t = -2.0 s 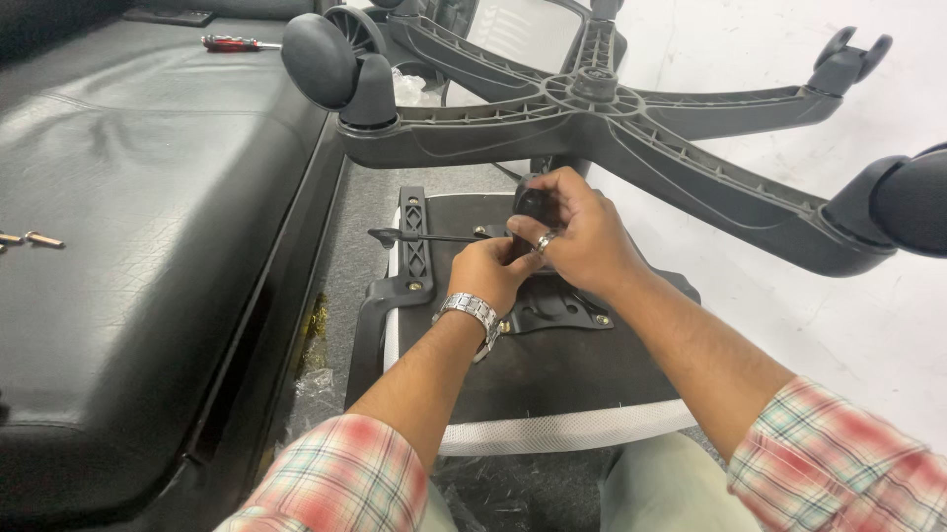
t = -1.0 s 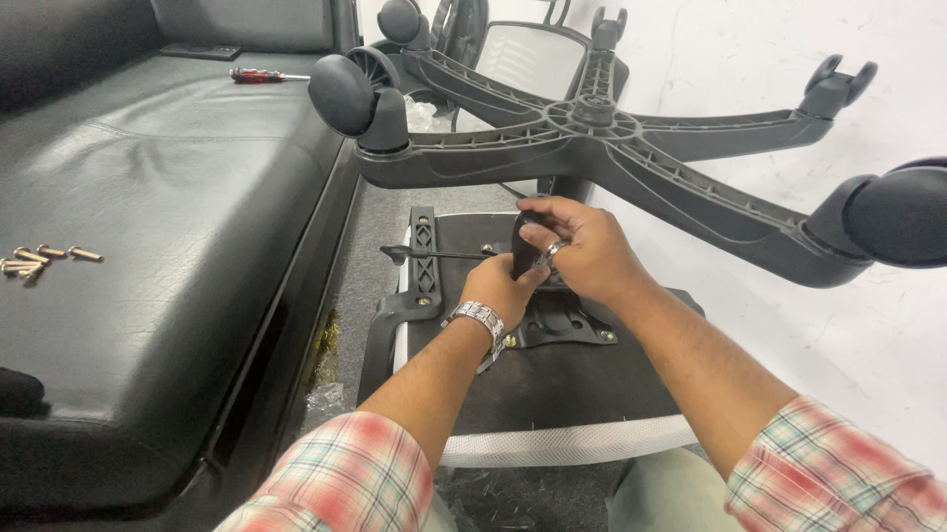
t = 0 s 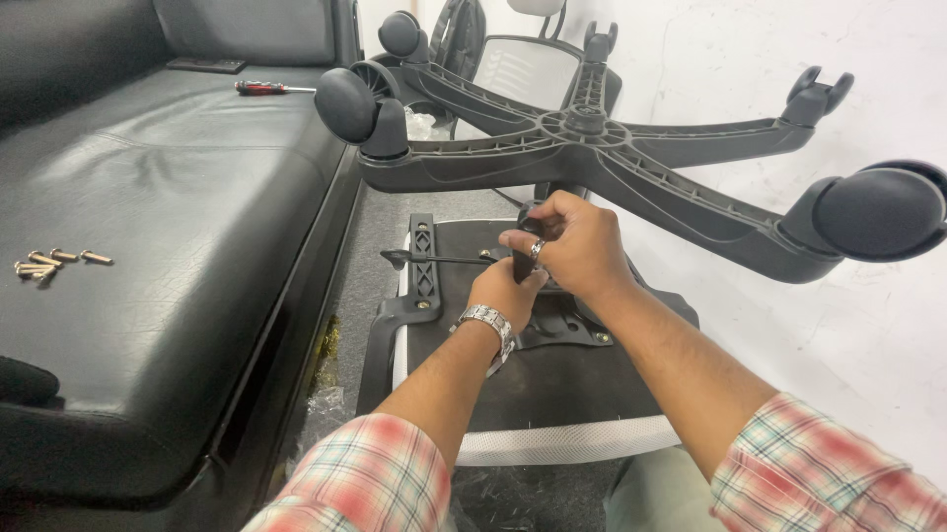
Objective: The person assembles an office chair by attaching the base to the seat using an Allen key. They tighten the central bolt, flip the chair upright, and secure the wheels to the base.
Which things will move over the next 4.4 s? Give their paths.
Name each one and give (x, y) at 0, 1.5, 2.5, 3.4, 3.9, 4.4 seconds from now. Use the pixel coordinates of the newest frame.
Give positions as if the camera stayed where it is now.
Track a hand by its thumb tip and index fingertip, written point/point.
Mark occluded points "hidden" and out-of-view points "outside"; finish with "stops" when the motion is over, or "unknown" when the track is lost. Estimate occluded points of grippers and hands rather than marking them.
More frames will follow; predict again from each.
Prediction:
right hand: (507, 240)/(532, 224) (503, 253)/(531, 232) (527, 246)/(516, 208) (518, 247)/(525, 213) (524, 246)/(515, 215) (521, 251)/(512, 206)

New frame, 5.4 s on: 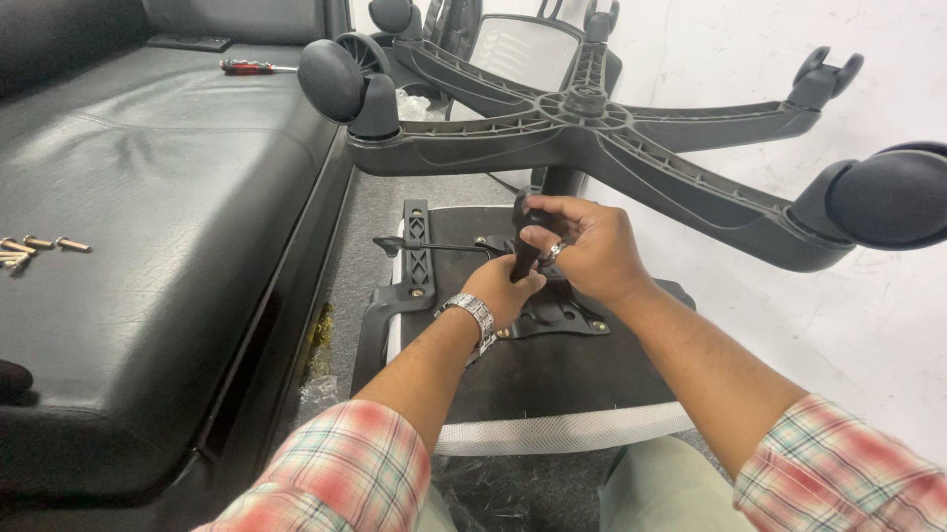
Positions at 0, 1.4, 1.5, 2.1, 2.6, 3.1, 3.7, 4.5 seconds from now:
left hand: (541, 278)/(533, 273) (551, 273)/(539, 268) (549, 276)/(535, 280) (542, 276)/(533, 276) (540, 273)/(530, 276) (540, 274)/(535, 276) (543, 272)/(538, 274) (545, 280)/(532, 295)
right hand: (527, 236)/(529, 203) (514, 236)/(536, 213) (508, 235)/(539, 217) (517, 243)/(528, 219) (529, 240)/(520, 203) (527, 236)/(518, 202) (519, 242)/(507, 208) (533, 245)/(516, 211)

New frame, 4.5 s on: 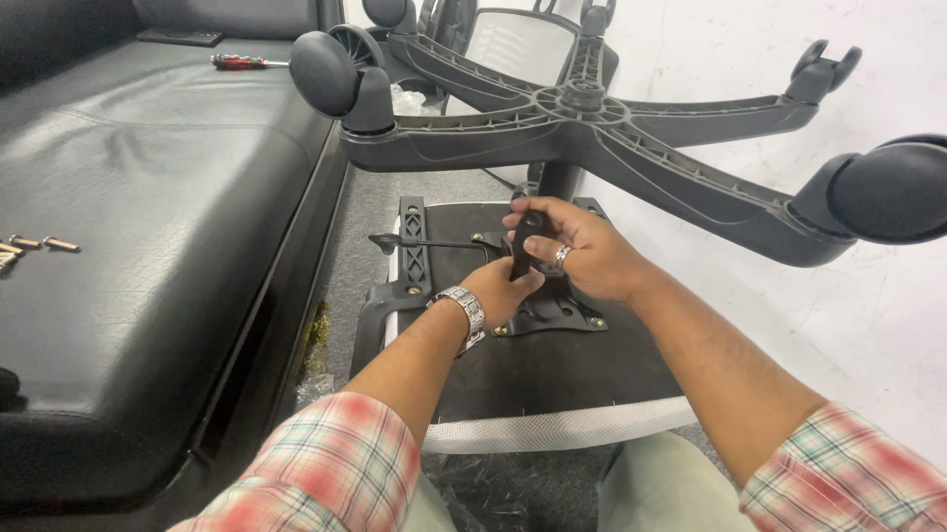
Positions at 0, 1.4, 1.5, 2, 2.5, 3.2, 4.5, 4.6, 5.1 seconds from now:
left hand: (541, 277)/(528, 292) (539, 277)/(533, 278) (541, 277)/(533, 280) (543, 275)/(536, 277) (544, 275)/(537, 281) (540, 274)/(532, 278) (544, 273)/(535, 278) (544, 269)/(535, 271) (542, 277)/(527, 281)
right hand: (530, 242)/(512, 208) (531, 236)/(516, 205) (530, 235)/(516, 205) (532, 234)/(518, 204) (533, 233)/(519, 204) (522, 239)/(516, 201) (512, 232)/(533, 217) (514, 236)/(513, 214) (515, 240)/(545, 219)

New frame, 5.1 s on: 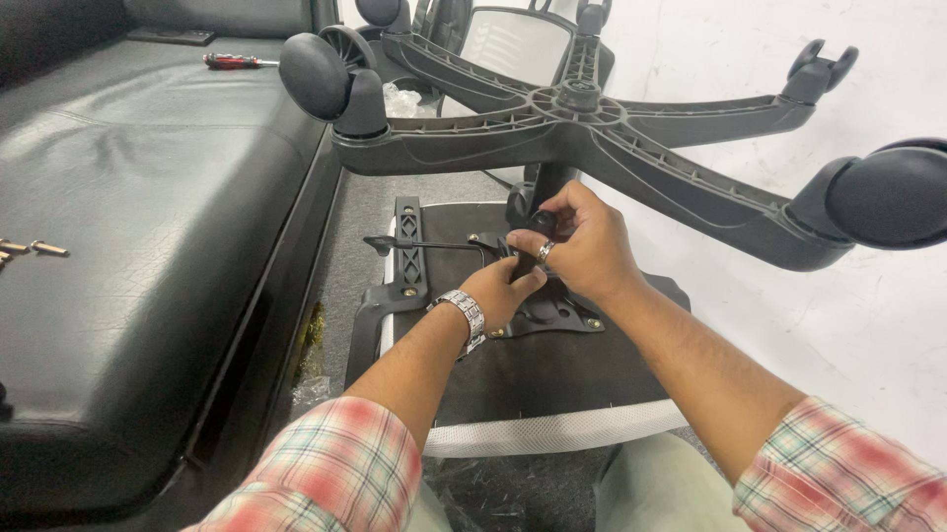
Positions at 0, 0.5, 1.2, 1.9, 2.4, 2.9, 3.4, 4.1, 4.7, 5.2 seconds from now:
right hand: (515, 239)/(544, 218) (526, 241)/(524, 209) (511, 241)/(533, 215) (517, 235)/(552, 220) (520, 237)/(543, 214) (521, 240)/(526, 205) (536, 233)/(524, 192) (537, 224)/(517, 194) (525, 220)/(513, 203) (511, 243)/(539, 232)

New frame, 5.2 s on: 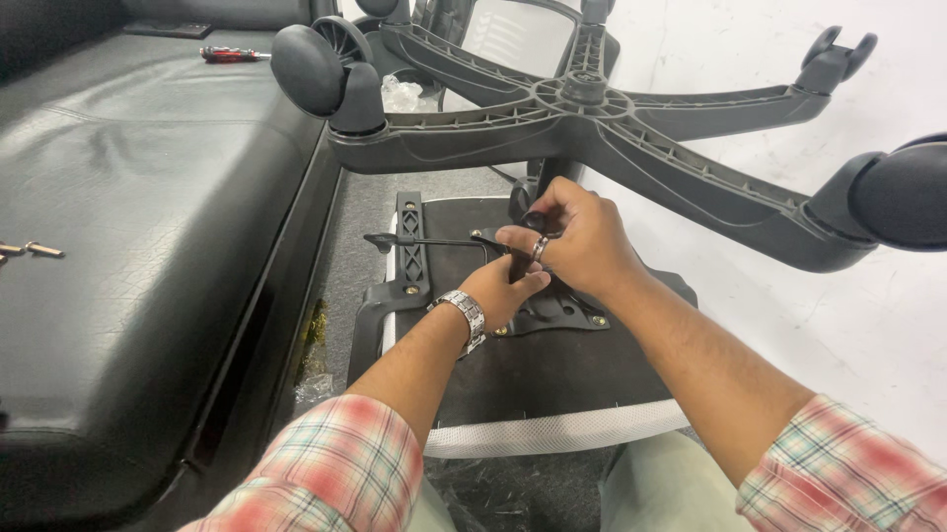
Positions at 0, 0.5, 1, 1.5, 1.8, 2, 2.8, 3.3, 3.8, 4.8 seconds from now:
black-handled screwdriver: (521, 257) (521, 253) (524, 252) (530, 255) (528, 255) (524, 254) (524, 252) (520, 249) (468, 215) (437, 211)
left hand: (546, 277)/(536, 274) (545, 273)/(536, 274) (551, 273)/(541, 281) (554, 280)/(542, 287) (552, 277)/(545, 283) (550, 274)/(542, 279) (546, 273)/(536, 286) (538, 272)/(531, 281) (475, 244)/(467, 225) (452, 236)/(427, 223)
right hand: (512, 241)/(541, 228) (515, 235)/(538, 217) (523, 238)/(528, 206) (533, 245)/(518, 212) (518, 240)/(527, 216) (519, 244)/(524, 222) (514, 233)/(539, 213) (509, 233)/(522, 202) (471, 211)/(458, 182) (440, 205)/(421, 189)

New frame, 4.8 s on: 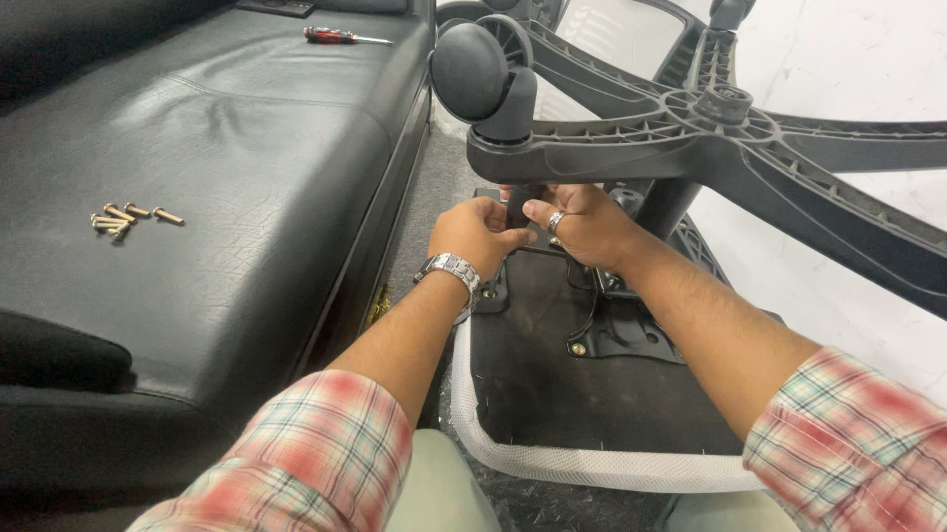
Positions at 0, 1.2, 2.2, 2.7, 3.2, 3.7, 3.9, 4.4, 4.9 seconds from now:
black-handled screwdriver: (519, 213) (515, 211) (513, 212) (571, 222) (622, 251) (616, 251) stops
left hand: (532, 240)/(504, 223) (529, 237)/(501, 217) (524, 229)/(499, 214) (576, 249)/(556, 229) (636, 286)/(605, 269) (623, 279)/(596, 255) (623, 276)/(592, 258) (624, 279)/(591, 264) (625, 280)/(588, 267)
right hand: (526, 208)/(508, 189) (525, 205)/(504, 192) (516, 196)/(504, 186) (577, 216)/(569, 183) (639, 246)/(621, 203) (623, 246)/(610, 214) (623, 243)/(606, 211) stops

